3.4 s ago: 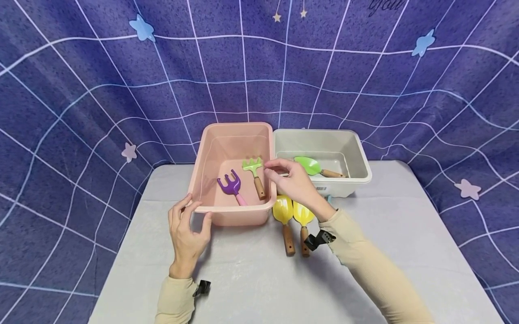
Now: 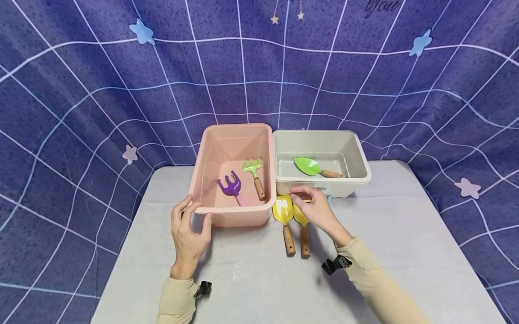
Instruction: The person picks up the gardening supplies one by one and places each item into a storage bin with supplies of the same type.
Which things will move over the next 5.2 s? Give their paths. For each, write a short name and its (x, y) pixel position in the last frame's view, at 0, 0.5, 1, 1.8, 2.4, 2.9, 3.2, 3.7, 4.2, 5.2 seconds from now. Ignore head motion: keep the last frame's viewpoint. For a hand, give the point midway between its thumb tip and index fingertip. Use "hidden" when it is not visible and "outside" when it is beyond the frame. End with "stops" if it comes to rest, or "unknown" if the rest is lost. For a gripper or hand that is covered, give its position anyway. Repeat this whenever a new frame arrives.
light blue hand rake: (330, 201) (330, 201) (330, 201) (330, 201) (330, 201) (330, 201) (330, 201) (330, 201) (319, 221) (324, 220)
right hand: (285, 194) (288, 197) (290, 199) (296, 204) (301, 209) (310, 212) (316, 216) (321, 220) (325, 227) (332, 233)

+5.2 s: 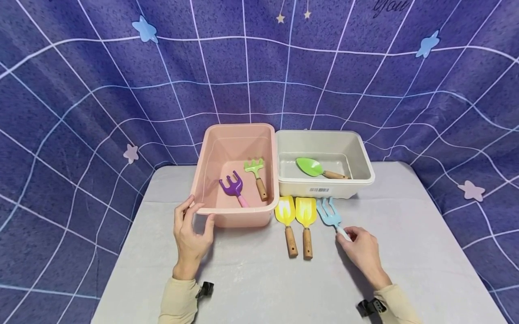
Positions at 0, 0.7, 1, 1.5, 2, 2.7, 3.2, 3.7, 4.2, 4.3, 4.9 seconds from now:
light blue hand rake: (337, 225) (344, 224) (346, 224) (349, 224) (349, 224) (345, 223) (343, 226) (343, 225) (344, 224) (345, 224) (340, 226)
right hand: (335, 235) (342, 231) (344, 230) (346, 231) (345, 231) (341, 230) (338, 230) stops

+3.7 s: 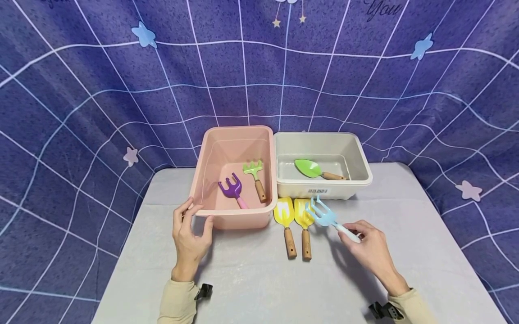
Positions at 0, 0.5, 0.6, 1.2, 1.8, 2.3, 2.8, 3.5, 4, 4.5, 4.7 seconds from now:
light blue hand rake: (334, 223) (334, 223) (334, 223) (332, 222) (331, 220) (330, 219) (328, 216) (324, 216) (323, 215) stops
right hand: (335, 231) (336, 230) (335, 231) (334, 229) (333, 227) (332, 227) (329, 225) (326, 224) (324, 221) stops

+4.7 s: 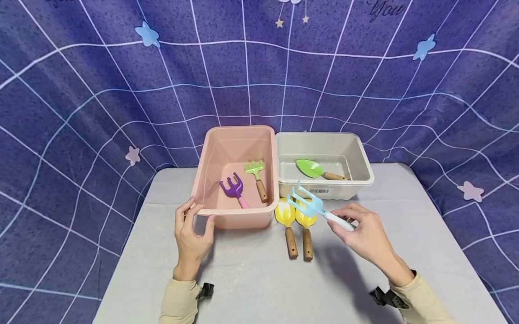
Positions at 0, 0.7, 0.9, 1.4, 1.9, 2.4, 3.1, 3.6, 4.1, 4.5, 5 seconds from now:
light blue hand rake: (322, 212) (316, 208) (313, 207) (305, 204) (302, 201) (296, 198) (288, 195) (284, 195) (281, 196) (280, 195) (279, 192)
right hand: (324, 219) (319, 216) (316, 214) (310, 212) (305, 209) (299, 206) (291, 203) (287, 203) (285, 203) (284, 202) (282, 199)

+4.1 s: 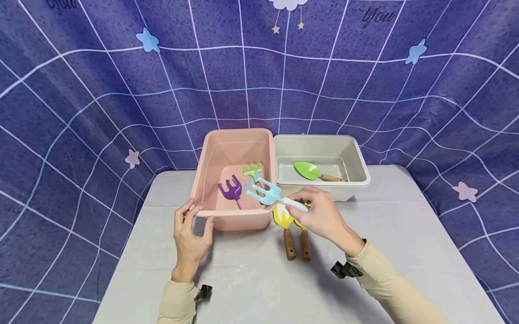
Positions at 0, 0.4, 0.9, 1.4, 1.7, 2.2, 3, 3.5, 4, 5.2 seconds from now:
light blue hand rake: (279, 197) (278, 195) (276, 192) (276, 191) (275, 189) (272, 188) (267, 185) (265, 184) (263, 183) (255, 182)
right hand: (283, 204) (281, 202) (280, 199) (279, 197) (278, 196) (275, 195) (269, 191) (266, 189) (263, 188) (257, 187)

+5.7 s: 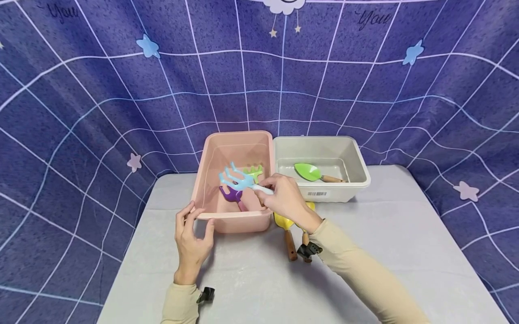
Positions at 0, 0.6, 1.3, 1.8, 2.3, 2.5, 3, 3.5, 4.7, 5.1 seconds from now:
light blue hand rake: (250, 184) (244, 185) (241, 183) (239, 183) (237, 182) (236, 182) (234, 181) (234, 180) (240, 199) (240, 199)
right hand: (251, 189) (246, 191) (241, 188) (239, 188) (239, 185) (237, 185) (235, 184) (234, 183) (237, 181) (242, 183)

